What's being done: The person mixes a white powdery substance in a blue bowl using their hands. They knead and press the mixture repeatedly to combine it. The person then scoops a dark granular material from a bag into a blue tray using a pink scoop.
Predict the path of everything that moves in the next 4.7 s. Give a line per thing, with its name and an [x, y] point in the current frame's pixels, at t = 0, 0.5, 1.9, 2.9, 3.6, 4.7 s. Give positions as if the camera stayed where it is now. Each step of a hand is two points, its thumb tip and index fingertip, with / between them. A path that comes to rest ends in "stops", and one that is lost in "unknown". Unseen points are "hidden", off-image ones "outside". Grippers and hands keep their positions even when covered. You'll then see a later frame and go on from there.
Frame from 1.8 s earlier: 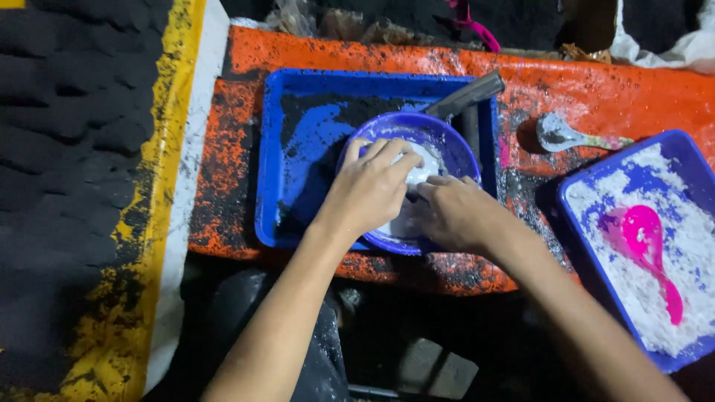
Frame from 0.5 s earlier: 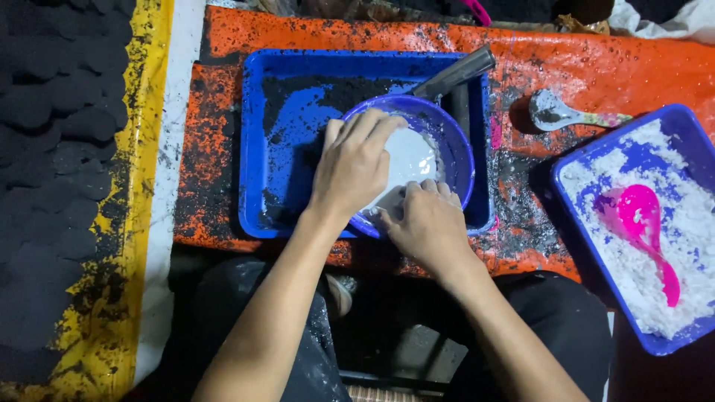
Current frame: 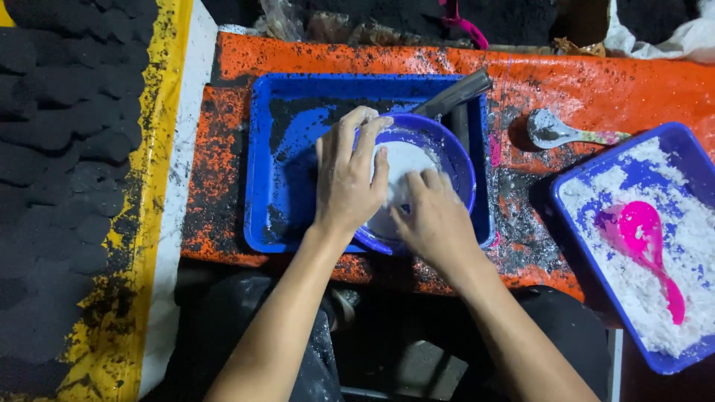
round blue-purple plastic bowl: [407, 183] [404, 182] [405, 183] [398, 146] [392, 141] [402, 143]
white doughy mixture: [400, 179] [409, 192] [402, 187] [380, 145] [367, 142] [375, 146]
left hand: [380, 147]/[389, 121] [420, 158]/[425, 162] [363, 155]/[343, 142] [351, 120]/[341, 122] [344, 122]/[339, 117] [351, 115]/[344, 118]
right hand: [392, 215]/[404, 190] [437, 169]/[436, 151] [445, 163]/[447, 139] [400, 161]/[401, 112] [380, 150]/[389, 107] [373, 129]/[380, 86]

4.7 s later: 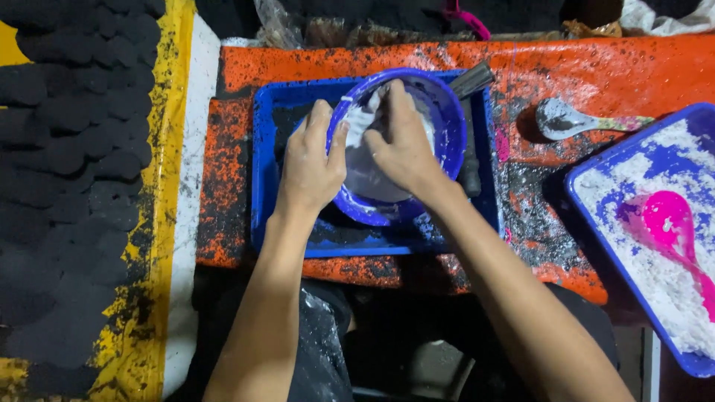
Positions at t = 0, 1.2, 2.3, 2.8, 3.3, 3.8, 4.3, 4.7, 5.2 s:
round blue-purple plastic bowl: [397, 147] [399, 146] [402, 162] [409, 167] [409, 169] [408, 176] [418, 171] [419, 176] [397, 177]
white doughy mixture: [374, 151] [401, 138] [399, 156] [409, 160] [406, 173] [407, 187] [416, 185] [427, 209] [442, 144]
left hand: [344, 124]/[338, 127] [348, 118]/[340, 121] [349, 129]/[341, 127] [359, 131]/[347, 129] [363, 131]/[355, 128] [361, 135]/[354, 127] [368, 130]/[357, 119] [368, 135]/[359, 129] [372, 128]/[357, 91]
right hand: [370, 134]/[374, 91] [359, 186]/[354, 148] [371, 203]/[374, 156] [375, 204]/[385, 181] [385, 219]/[399, 201] [393, 217]/[405, 215] [401, 217]/[414, 219] [415, 194]/[415, 204] [450, 127]/[418, 125]

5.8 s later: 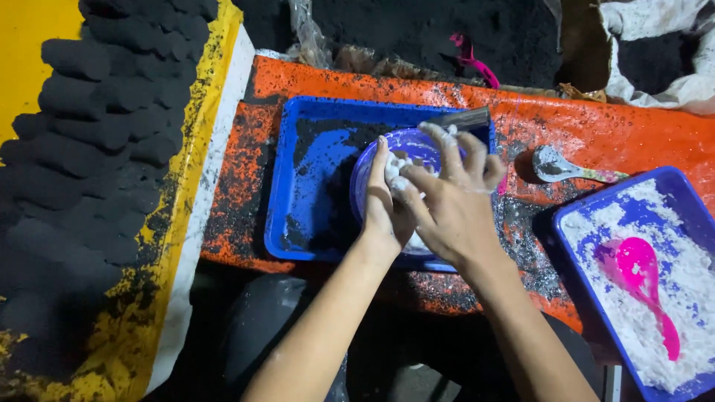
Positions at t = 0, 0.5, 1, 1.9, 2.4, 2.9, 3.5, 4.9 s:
round blue-purple plastic bowl: [411, 192] [411, 192] [411, 192] [411, 192] [411, 192] [411, 192] [411, 192] [426, 193]
white doughy mixture: [398, 171] [418, 186] [429, 178] [437, 196] [429, 212] [433, 208] [430, 205] [405, 205]
left hand: [386, 141]/[408, 155] [424, 151]/[416, 163] [445, 175]/[436, 179] [438, 152]/[435, 175] [447, 180]/[447, 167] [450, 183]/[451, 170] [431, 174]/[424, 184] [379, 174]/[395, 149]
right hand: [400, 179]/[403, 177] [438, 171]/[435, 159] [455, 171]/[449, 158] [465, 157]/[455, 179] [467, 140]/[420, 176] [551, 126]/[464, 112] [492, 137]/[448, 131] [399, 178]/[411, 162]

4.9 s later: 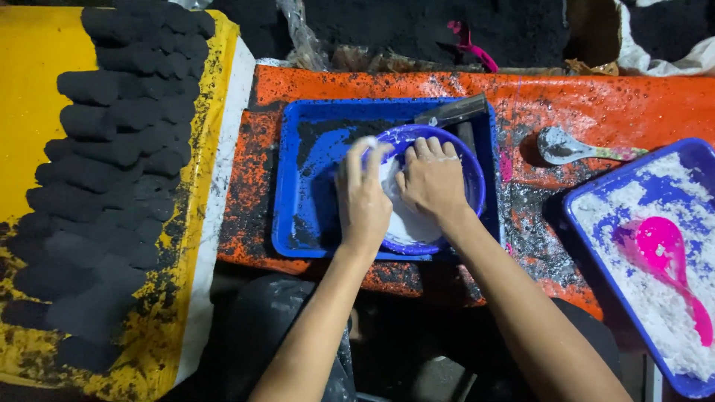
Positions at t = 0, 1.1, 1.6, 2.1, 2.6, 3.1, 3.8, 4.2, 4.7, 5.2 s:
white doughy mixture: [409, 201] [416, 196] [418, 200] [448, 168] [410, 173] [410, 183] [411, 178] [409, 178] [410, 179] [428, 190]
left hand: [377, 173]/[390, 147] [373, 169]/[374, 151] [373, 164]/[373, 147] [379, 164]/[367, 127] [377, 133]/[420, 131] [368, 134]/[415, 141] [376, 123]/[425, 117] [375, 126]/[422, 116] [379, 129]/[421, 116] [430, 139]/[439, 110]
right hand: [402, 175]/[413, 158] [431, 205]/[437, 190] [420, 219]/[432, 204] [442, 175]/[435, 172] [420, 184]/[405, 164] [436, 163]/[451, 165] [485, 134]/[465, 135] [474, 140]/[454, 139] [473, 143]/[456, 144] [469, 144]/[455, 146]

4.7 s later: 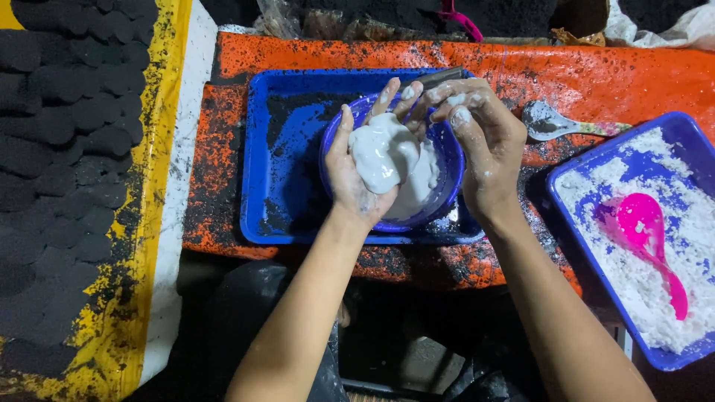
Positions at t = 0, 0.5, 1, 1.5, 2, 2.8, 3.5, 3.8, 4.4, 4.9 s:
round blue-purple plastic bowl: [392, 162] [392, 162] [392, 162] [392, 162] [392, 162] [395, 179] [397, 179] [400, 179] [392, 177] [392, 177]
white doughy mixture: [383, 153] [403, 166] [405, 177] [405, 177] [381, 168] [384, 187] [391, 189] [391, 188] [369, 150] [394, 134]
left hand: [348, 96]/[396, 81] [405, 107]/[416, 75] [369, 92]/[376, 64] [324, 90]/[378, 63] [335, 87]/[367, 79] [333, 86]/[369, 91] [384, 124]/[396, 116] [393, 127]/[401, 121] [329, 109]/[409, 114] [307, 116]/[388, 97]
right hand: [453, 109]/[434, 113] [447, 111]/[433, 115] [459, 107]/[449, 105] [395, 184]/[367, 169] [369, 209]/[375, 141] [402, 209]/[402, 179] [410, 208]/[406, 177] [396, 221]/[385, 191] [371, 160]/[370, 147] [395, 145]/[398, 125]

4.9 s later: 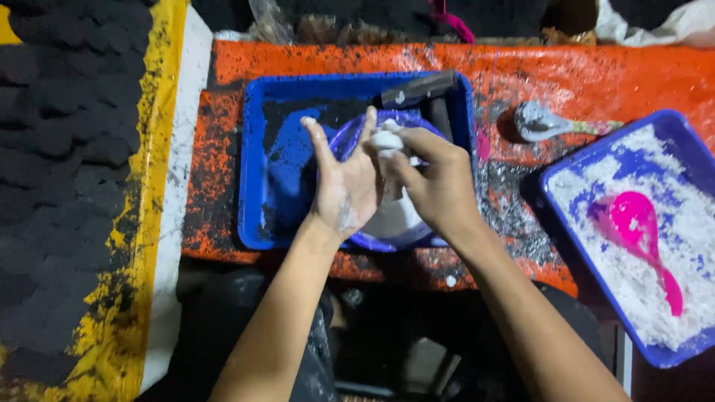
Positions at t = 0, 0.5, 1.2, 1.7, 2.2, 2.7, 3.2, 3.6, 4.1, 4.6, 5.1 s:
white doughy mixture: [387, 141] [401, 153] [384, 133] [400, 118] [403, 99] [388, 111] [386, 187] [393, 192] stops
left hand: [302, 126]/[381, 105] [303, 131]/[379, 108] [327, 136]/[355, 100] [333, 131]/[337, 92] [324, 137]/[348, 98] [327, 139]/[349, 101] [377, 161]/[375, 135] [340, 126]/[368, 123] [351, 130]/[368, 105] [375, 161]/[383, 144] [397, 173]/[396, 130]
right hand: [389, 151]/[391, 132] [422, 115]/[415, 122] [381, 146]/[377, 140] [396, 130]/[398, 120] [402, 102]/[403, 91] [375, 125]/[380, 121] [394, 189]/[391, 184] [406, 178]/[410, 156] [405, 178]/[400, 170] [447, 169]/[422, 148] [446, 158]/[451, 151]

